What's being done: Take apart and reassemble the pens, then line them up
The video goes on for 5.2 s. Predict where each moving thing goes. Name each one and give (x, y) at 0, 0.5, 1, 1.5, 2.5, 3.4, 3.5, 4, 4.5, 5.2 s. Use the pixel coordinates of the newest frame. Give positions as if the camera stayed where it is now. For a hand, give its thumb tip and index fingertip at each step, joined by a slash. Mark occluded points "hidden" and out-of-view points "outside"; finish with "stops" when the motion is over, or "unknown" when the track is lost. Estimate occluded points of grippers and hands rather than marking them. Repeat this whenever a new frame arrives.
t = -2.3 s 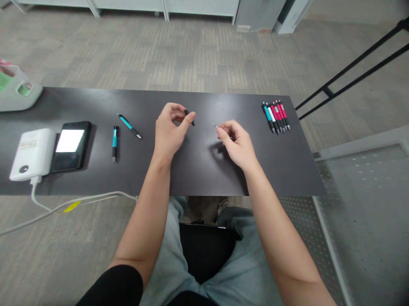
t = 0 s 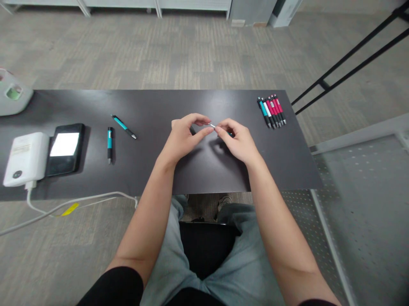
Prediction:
teal pen barrel: (230, 133) (228, 135) (227, 139) (234, 129) (232, 126) (229, 131) (229, 131) (238, 133) (249, 127) (233, 131)
white ink refill: (212, 126) (203, 121) (209, 129) (212, 134) stops
left hand: (211, 133)/(207, 129) (197, 99)/(188, 113) (185, 98)/(182, 110) (213, 133)/(214, 129) (191, 119)/(192, 122) (177, 119)/(177, 120) (186, 122)/(188, 122) (216, 128)/(211, 129) (220, 122)/(217, 124) (231, 128)/(226, 118)
right hand: (213, 127)/(217, 132) (212, 131)/(213, 136) (217, 138)/(220, 143) (228, 132)/(225, 124) (229, 127)/(230, 119) (236, 134)/(238, 124) (230, 135)/(231, 122) (235, 137)/(234, 133) (247, 128)/(245, 127) (231, 136)/(229, 133)

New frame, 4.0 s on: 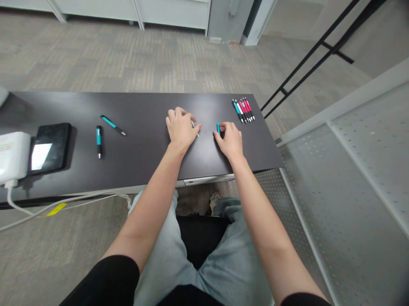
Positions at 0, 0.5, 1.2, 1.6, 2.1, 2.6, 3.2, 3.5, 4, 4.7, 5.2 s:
teal pen barrel: (219, 129) (226, 122) (213, 125) (211, 128) (180, 113) (174, 121) (185, 121) (185, 121) (183, 121) (168, 119) (173, 123)
white ink refill: (195, 128) (195, 128) (195, 128) (195, 128) (193, 125) (212, 130) (203, 105) (202, 105) (188, 111) (173, 111) (181, 118)
small pen spring: (187, 129) (187, 129) (187, 129) (187, 129) (187, 129) (187, 129) (187, 129) (187, 129) (187, 129) (189, 131) (196, 115)
left hand: (199, 125)/(196, 125) (202, 119)/(200, 121) (210, 121)/(206, 115) (210, 128)/(207, 117) (185, 102)/(182, 99) (181, 120)/(180, 113) (190, 124)/(187, 117) (190, 124)/(186, 118) (188, 123)/(183, 119) (174, 121)/(171, 116) (177, 124)/(177, 123)
right hand: (216, 132)/(215, 129) (224, 122)/(223, 123) (212, 129)/(210, 127) (209, 131)/(206, 128) (196, 129)/(197, 129) (210, 134)/(213, 133) (193, 102)/(199, 105) (191, 101)/(196, 104) (180, 110)/(191, 115) (190, 129)/(189, 126) (193, 114)/(201, 115)

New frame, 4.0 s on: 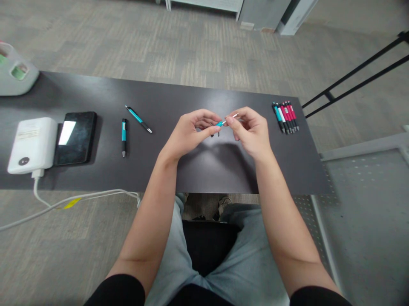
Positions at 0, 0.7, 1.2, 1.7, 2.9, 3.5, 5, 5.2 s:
teal pen barrel: (218, 125) (200, 120) (204, 125) (205, 128) (200, 124) (203, 126) stops
black pen grip: (210, 132) (210, 132) (210, 132) (210, 132) (233, 113) (233, 111) (220, 118) (217, 120)
white ink refill: (231, 117) (211, 113) (217, 122) (219, 124) (211, 119) (216, 121) hidden hidden
small pen spring: (219, 133) (217, 134) (232, 119) (225, 122) (214, 118) (220, 120) hidden hidden
left hand: (226, 131)/(219, 123) (208, 125)/(204, 117) (210, 128)/(208, 125) (212, 131)/(209, 128) (204, 127)/(204, 124) (207, 129)/(207, 126) stops
right hand: (223, 115)/(227, 119) (220, 132)/(218, 128) (231, 118)/(236, 119) (225, 120)/(229, 120) (230, 109)/(230, 104) (230, 109)/(233, 106) (219, 118)/(226, 116) (215, 121)/(222, 119)

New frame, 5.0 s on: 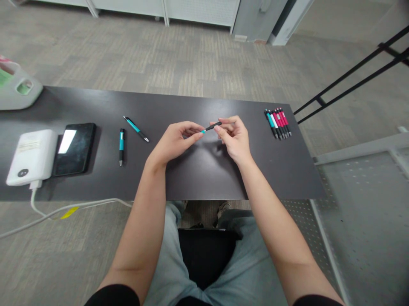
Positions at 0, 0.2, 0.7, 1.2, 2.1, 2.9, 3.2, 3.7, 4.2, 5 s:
teal pen barrel: (201, 132) (201, 132) (197, 134) (201, 135) (199, 135) (201, 133) (201, 132) (175, 113) (180, 125) (184, 130)
black pen grip: (213, 126) (211, 128) (209, 133) (210, 133) (210, 134) (210, 133) (211, 132) (185, 106) (192, 122) (197, 129)
small metal pen tip: hidden hidden hidden hidden hidden hidden hidden (192, 134) (196, 132) (204, 129)
left hand: (206, 135)/(205, 133) (205, 137)/(204, 132) (203, 137)/(202, 134) (206, 139)/(202, 135) (206, 138)/(202, 134) (202, 134)/(201, 137) (201, 134)/(203, 136) (180, 116)/(178, 115) (182, 128)/(186, 124) (187, 133)/(191, 130)
right hand: (213, 126)/(220, 124) (209, 129)/(217, 126) (209, 129)/(215, 135) (208, 134)/(214, 134) (206, 136)/(212, 132) (206, 136)/(210, 134) (207, 134)/(209, 132) (203, 136)/(201, 127) (200, 130)/(204, 130) (199, 121)/(207, 135)

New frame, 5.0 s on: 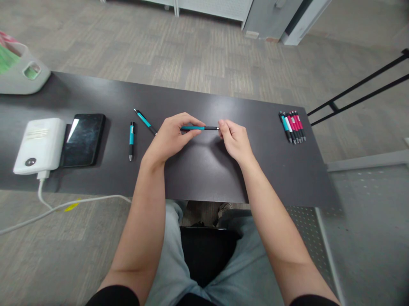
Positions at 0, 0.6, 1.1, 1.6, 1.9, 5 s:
teal pen barrel: (197, 128) (203, 128) (204, 129) (205, 129) (205, 128) (281, 126)
black pen grip: (211, 128) (212, 127) (213, 128) (212, 127) (215, 128) (286, 137)
right hand: (215, 119)/(219, 135) (214, 117)/(222, 133) (216, 118)/(223, 134) (214, 117)/(223, 133) (217, 118)/(225, 135) (148, 131)/(149, 120)

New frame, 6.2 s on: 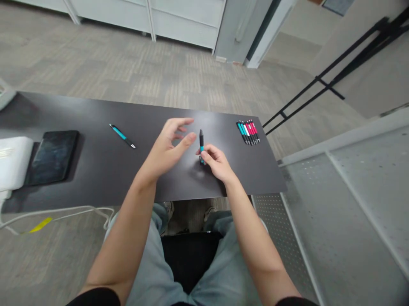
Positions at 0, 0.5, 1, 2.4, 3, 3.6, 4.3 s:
teal pen with black grip: (202, 148) (207, 145) (215, 142) (212, 140) (204, 138) (207, 143) (204, 140)
left hand: (201, 136)/(193, 122) (206, 127)/(204, 134) (212, 124)/(210, 130) (190, 141)/(186, 130) (204, 124)/(205, 132) (207, 126)/(200, 133) (208, 124)/(197, 134)
right hand: (195, 151)/(198, 156) (211, 140)/(201, 152) (213, 140)/(209, 145) (212, 139)/(207, 146) (206, 134)/(199, 145) (199, 138)/(200, 143) (202, 140)/(202, 144)

